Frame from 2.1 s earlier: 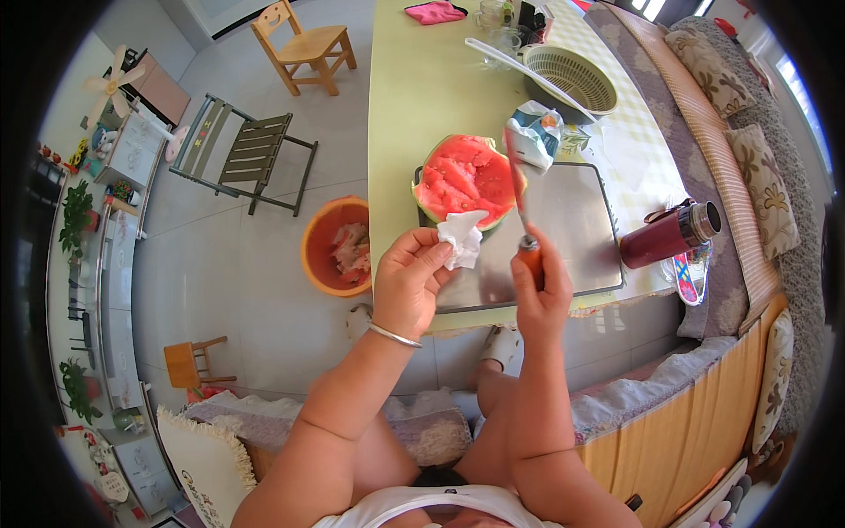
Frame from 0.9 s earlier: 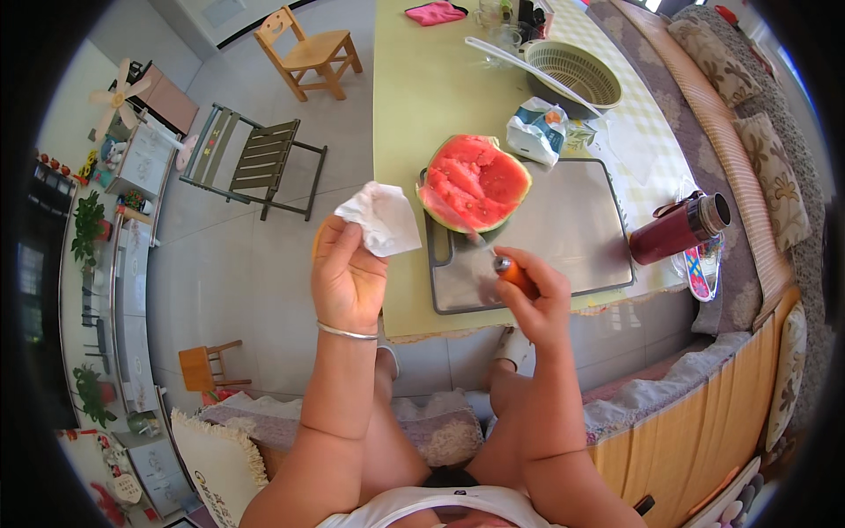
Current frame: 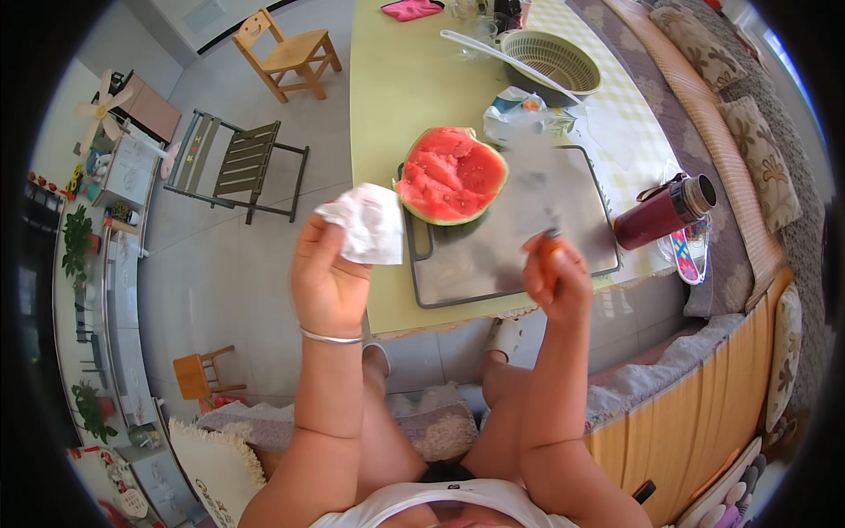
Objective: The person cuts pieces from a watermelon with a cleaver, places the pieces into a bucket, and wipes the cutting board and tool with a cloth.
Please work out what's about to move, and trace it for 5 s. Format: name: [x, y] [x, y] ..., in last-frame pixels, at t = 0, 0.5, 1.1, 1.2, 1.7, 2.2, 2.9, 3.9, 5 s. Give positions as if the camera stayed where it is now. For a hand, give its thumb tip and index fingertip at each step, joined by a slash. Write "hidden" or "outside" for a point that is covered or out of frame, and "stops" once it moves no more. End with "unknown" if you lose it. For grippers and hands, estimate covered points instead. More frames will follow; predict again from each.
cleaver with orange handle: [539, 191] [603, 183] [617, 186] [614, 186] [586, 184] [568, 184] [563, 184] [519, 217] [493, 232]
white paper tissue: [366, 223] [473, 245] [525, 187] [523, 208] [442, 263] [390, 260] [387, 245] [387, 260] [393, 263]
partly hollowed watermelon half: [452, 176] [452, 176] [452, 176] [452, 176] [452, 176] [452, 176] [448, 181] [436, 203] [436, 206]
left hand: [340, 231]/[341, 207] [506, 310]/[488, 253] [546, 246]/[532, 192] [537, 266]/[530, 213] [436, 280]/[440, 275] [392, 211]/[397, 211] [380, 201]/[384, 194] [393, 231]/[400, 202] [398, 230]/[403, 201]
right hand: [554, 256]/[526, 252] [584, 234]/[573, 223] [589, 231]/[584, 224] [588, 229]/[583, 222] [568, 224]/[562, 220] [553, 224]/[548, 219] [552, 227]/[547, 220] [560, 263]/[557, 248] [532, 270]/[528, 254]

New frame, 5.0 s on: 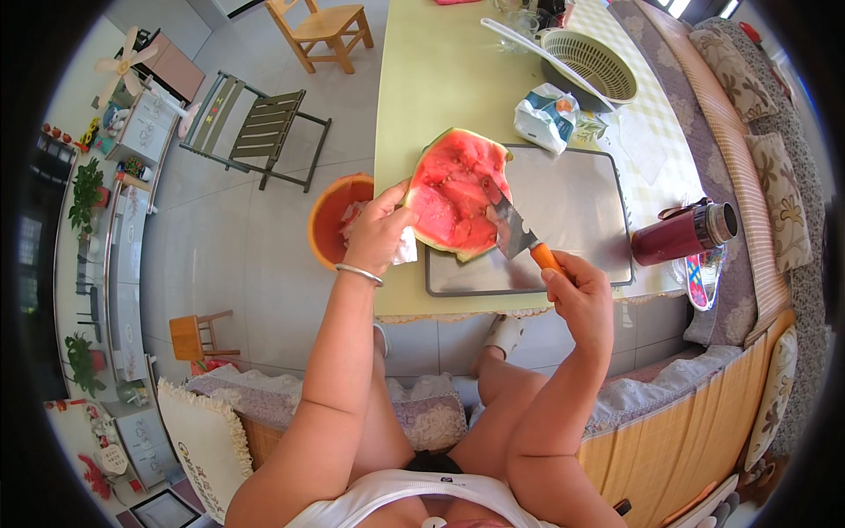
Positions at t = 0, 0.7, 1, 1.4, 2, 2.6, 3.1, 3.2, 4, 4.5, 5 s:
cleaver with orange handle: [512, 227] [501, 226] [491, 223] [499, 225] [500, 216] [554, 183] [550, 177] [546, 180] [543, 181] [549, 177] [556, 180]
white paper tissue: [405, 246] [410, 241] [408, 239] [401, 219] [397, 199] [392, 179] [476, 384] [482, 466] [497, 478] [501, 433] [419, 280]
thick chunk of watermelon flesh: hidden hidden hidden hidden [458, 184] [433, 172] [497, 332] [511, 441] hidden hidden hidden
left hand: [415, 213]/[423, 183] [412, 207]/[421, 187] [415, 205]/[423, 195] [423, 206]/[414, 191] [451, 197]/[460, 179] [424, 171]/[417, 164] [468, 325]/[473, 318] [462, 438]/[500, 406] [372, 471]/[547, 464] [478, 439]/[538, 430] [410, 240]/[429, 276]
right hand: [547, 271]/[545, 254] [534, 277]/[538, 247] [533, 276]/[535, 246] [541, 278]/[545, 246] [537, 270]/[541, 240] [571, 242]/[574, 221] [567, 238]/[569, 220] [563, 239]/[564, 220] [559, 238]/[562, 220] [565, 234]/[567, 220] [571, 236]/[574, 222]

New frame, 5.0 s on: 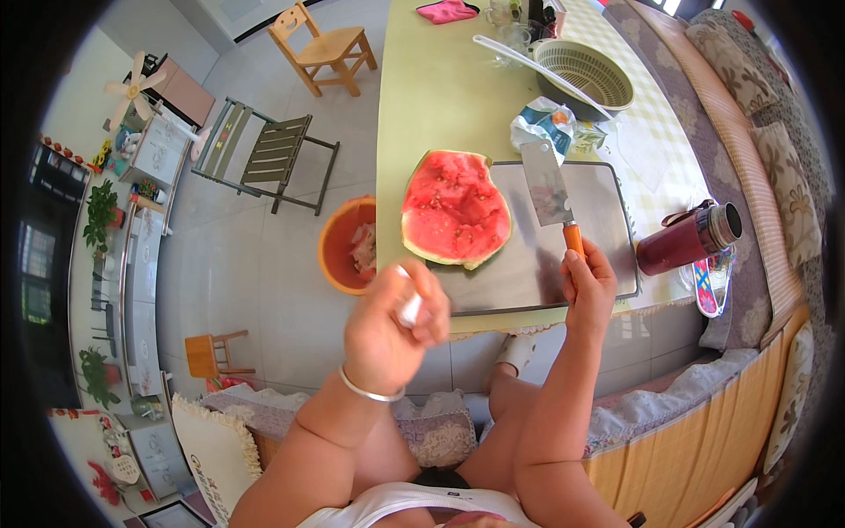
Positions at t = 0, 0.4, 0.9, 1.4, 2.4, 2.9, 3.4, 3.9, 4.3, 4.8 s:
cleaver with orange handle: [552, 194] [559, 195] [552, 197] [536, 210] [530, 233] [525, 237] [528, 233] [545, 251] [549, 256] [558, 243]
white paper tissue: [408, 304] [378, 276] hidden hidden hidden hidden hidden hidden hidden hidden
left hand: [397, 265]/[418, 299] [377, 231]/[383, 239] [425, 243]/[424, 249] [407, 228]/[403, 249] [413, 227]/[414, 234] [417, 229]/[418, 234] [420, 231]/[418, 242] [410, 221]/[410, 215] [407, 225]/[405, 235] [406, 233]/[405, 242]
right hand: [570, 250]/[573, 235] [577, 252]/[578, 238] [577, 255]/[577, 243] [573, 269]/[577, 253] [571, 292]/[583, 265] [566, 296]/[577, 263] [571, 298]/[582, 267] [587, 310]/[596, 283] [591, 312]/[597, 286] [594, 301]/[602, 277]

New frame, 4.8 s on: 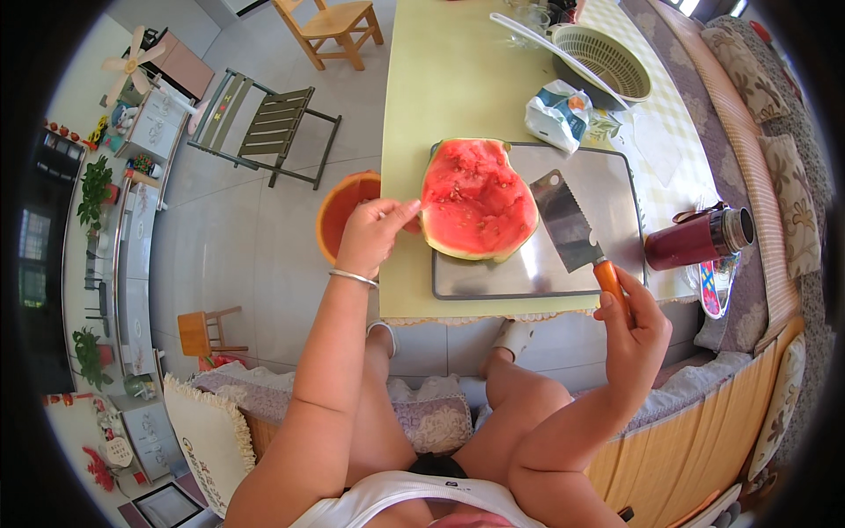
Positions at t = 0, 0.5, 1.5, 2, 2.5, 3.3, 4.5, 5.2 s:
cleaver with orange handle: [574, 231] [573, 226] [573, 228] [573, 229] [563, 229] [543, 233] [575, 224] [558, 233]
white paper tissue: hidden [393, 237] [400, 221] [400, 222] [400, 221] [400, 221] [393, 231] [379, 219]
left hand: [415, 210]/[412, 220] [403, 192]/[412, 177] [430, 209]/[435, 205] [432, 213]/[435, 197] [433, 213]/[432, 195] [433, 212]/[437, 202] [401, 182]/[409, 185] [411, 205]/[411, 205]
right hand: [608, 293]/[617, 269] [606, 289]/[616, 267] [607, 288]/[618, 259] [606, 287]/[615, 259] [597, 286]/[603, 256] [572, 288]/[577, 251] [607, 288]/[619, 253] [599, 296]/[607, 262]

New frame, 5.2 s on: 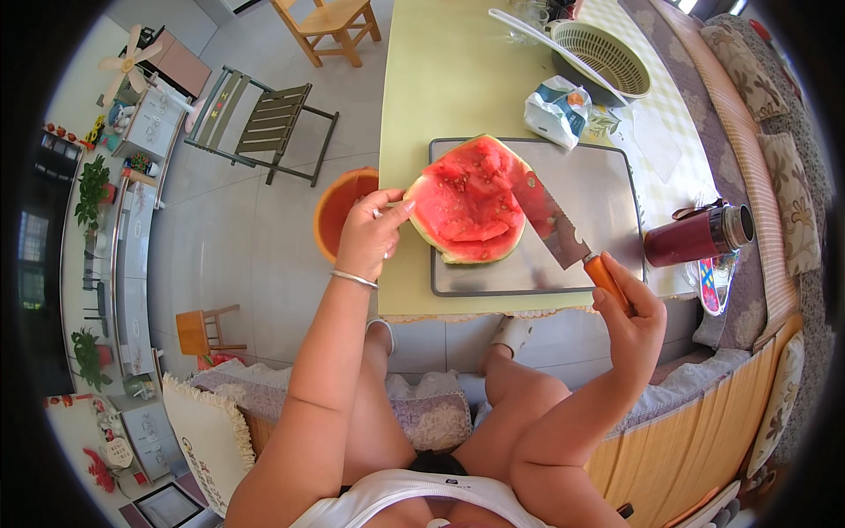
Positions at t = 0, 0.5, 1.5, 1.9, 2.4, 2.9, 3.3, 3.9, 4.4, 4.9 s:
cleaver with orange handle: [558, 228] [550, 243] [514, 237] [537, 243] [543, 243] [553, 241] [556, 250] [545, 250] [533, 248] [545, 218]
white paper tissue: [378, 215] hidden hidden hidden hidden [391, 214] [391, 215] [393, 217] [394, 215] [436, 250]
left hand: [409, 201]/[410, 200] [413, 200]/[415, 189] [416, 196]/[418, 186] [415, 196]/[419, 188] [419, 196]/[417, 183] [423, 203]/[420, 187] [425, 204]/[422, 187] [428, 208]/[423, 188] [428, 205]/[423, 188] [457, 246]/[456, 223]
right hand: [600, 292]/[608, 258] [591, 298]/[598, 263] [560, 290]/[553, 262] [576, 289]/[582, 255] [580, 277]/[576, 253] [595, 293]/[596, 265] [602, 306]/[606, 273] [587, 297]/[587, 268] [572, 302]/[575, 263] [584, 282]/[593, 247]

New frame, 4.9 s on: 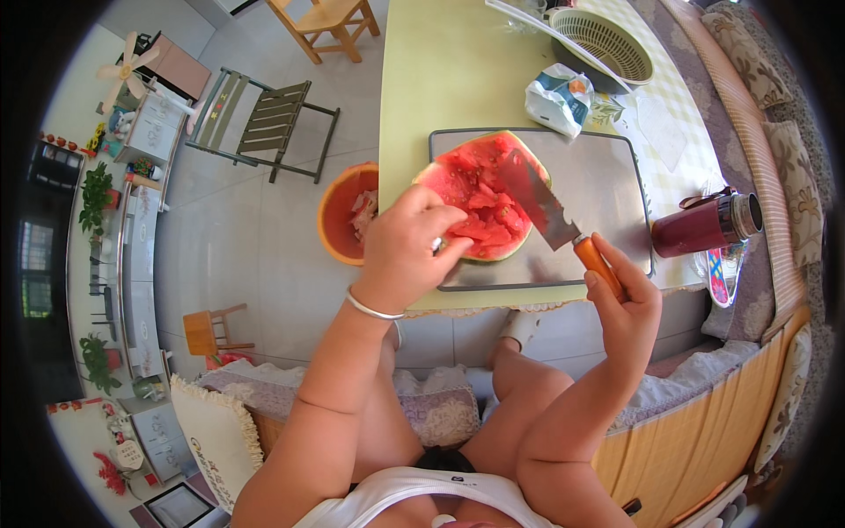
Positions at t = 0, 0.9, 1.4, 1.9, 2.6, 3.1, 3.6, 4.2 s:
cleaver with orange handle: [548, 209] [542, 188] [539, 185] [538, 184] [537, 184] [542, 181] [556, 177] [567, 174]
white paper tissue: [437, 244] [393, 208] [400, 210] [394, 358] [400, 403] [406, 354] [432, 261] [448, 204]
thin strip of watermelon flesh: hidden [437, 186] [444, 182] [463, 409] [463, 474] hidden hidden hidden
left hand: [459, 239]/[456, 216] [426, 200]/[427, 187] [435, 198]/[431, 185] [442, 410]/[450, 390] [445, 470]/[467, 473] [487, 343]/[503, 325] [468, 210]/[461, 194] [463, 203]/[460, 193]
right hand: [590, 275]/[599, 239] [583, 258]/[591, 224] [577, 252]/[584, 219] [577, 251]/[582, 219] [576, 249]/[581, 217] [581, 244]/[584, 214] [588, 240]/[593, 213] [596, 237]/[599, 211]

